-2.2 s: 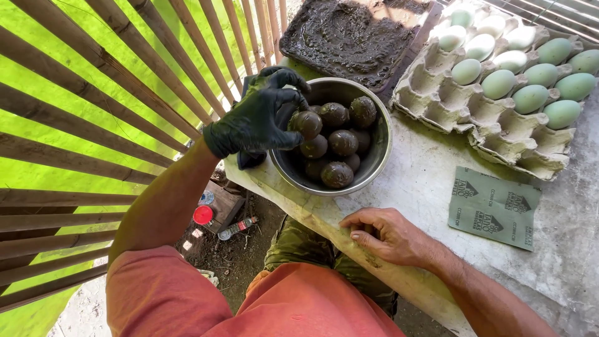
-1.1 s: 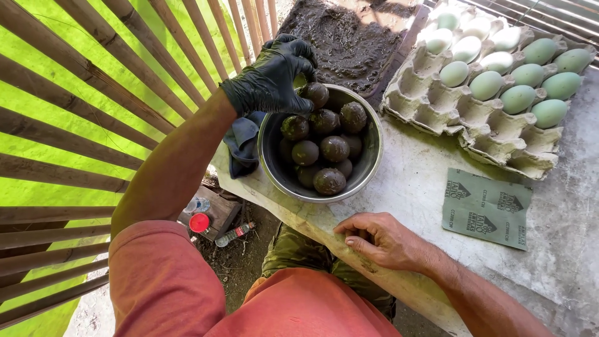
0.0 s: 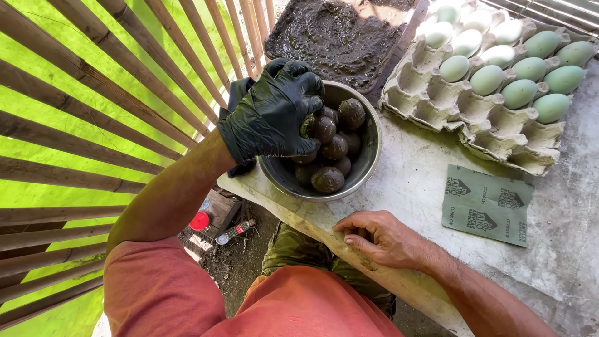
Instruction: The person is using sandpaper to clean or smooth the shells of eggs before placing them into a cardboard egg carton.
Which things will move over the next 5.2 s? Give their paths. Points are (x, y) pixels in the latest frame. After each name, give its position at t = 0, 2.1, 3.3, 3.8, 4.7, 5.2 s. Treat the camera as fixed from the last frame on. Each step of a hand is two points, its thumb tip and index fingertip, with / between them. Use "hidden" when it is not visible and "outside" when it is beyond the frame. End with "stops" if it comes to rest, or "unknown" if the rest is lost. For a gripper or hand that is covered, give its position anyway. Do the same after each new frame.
mud-coated egg: hidden hidden (332, 27) (313, 41) (307, 28) (317, 33)

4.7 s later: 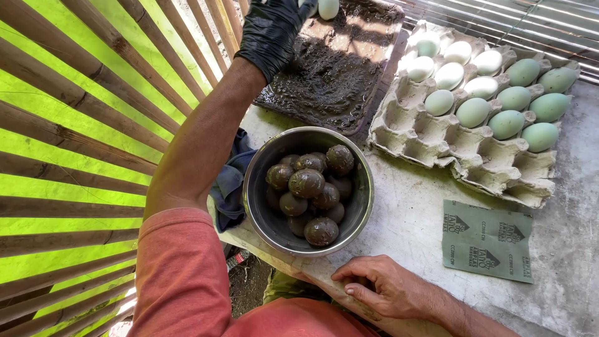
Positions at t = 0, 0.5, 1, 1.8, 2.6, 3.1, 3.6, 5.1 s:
mud-coated egg: (291, 64) (301, 68) (301, 70) (305, 71) (315, 47) (315, 47) (318, 43) (330, 43)
left hand: (291, 8)/outside (306, 42)/(302, 29) (309, 49)/(293, 39) (296, 60)/(307, 30) (307, 60)/(330, 3) (326, 11)/outside (311, 39)/(312, 28) (318, 53)/(320, 46)

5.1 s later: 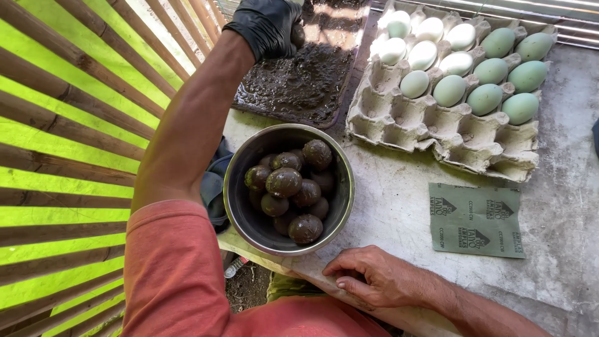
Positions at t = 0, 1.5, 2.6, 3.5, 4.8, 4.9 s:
mud-coated egg: (296, 34) (339, 177) (332, 178) stops
duck egg: outside outside outside (298, 5) (307, 49) (309, 46)
left hand: (287, 45)/(289, 38) (371, 180)/(373, 137) outside/(270, 1) outside (297, 35)/(304, 38) (295, 37)/(295, 36)

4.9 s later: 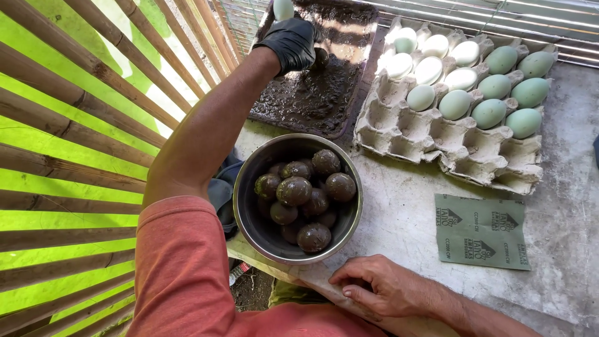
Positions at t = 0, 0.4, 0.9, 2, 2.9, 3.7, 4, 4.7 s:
duck egg: (318, 59) (320, 68) (327, 74) (307, 75) (294, 55) (297, 53) (293, 52) (281, 97)
left hand: (304, 50)/(305, 49) (302, 66)/(302, 69) (324, 70)/(325, 77) (283, 33)/(270, 18) (287, 38)/(289, 23) (295, 52)/(289, 43) (296, 53)/(286, 51) (287, 107)/(278, 87)

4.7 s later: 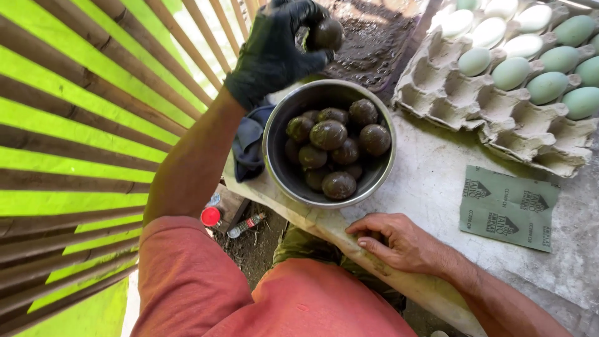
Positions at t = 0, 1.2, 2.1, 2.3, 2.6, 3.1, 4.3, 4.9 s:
duck egg: (325, 36) (337, 164) (335, 165) stops
left hand: (328, 48)/(324, 22) (341, 179)/(339, 146) (335, 194)/(332, 151) (303, 157)/(295, 119) (306, 27)/(304, 3) outside outside outside

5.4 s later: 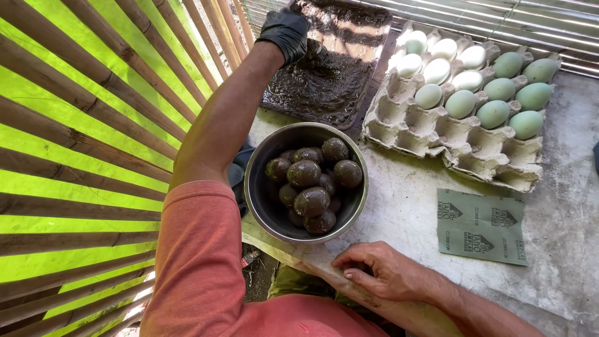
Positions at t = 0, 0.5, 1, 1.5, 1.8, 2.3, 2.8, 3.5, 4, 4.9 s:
duck egg: (312, 49) (321, 65) (324, 74) (330, 72) (344, 59) (343, 62) (335, 64) (339, 51) (323, 40) hidden
left hand: (298, 21)/(302, 31) (307, 56)/(308, 63) (320, 64)/(321, 64) (318, 64)/(318, 60) (344, 34)/(331, 41) (342, 67)/(356, 49) (334, 73)/(339, 45) (333, 47)/(323, 21) (323, 35)/(325, 16) (317, 39)/(309, 19)

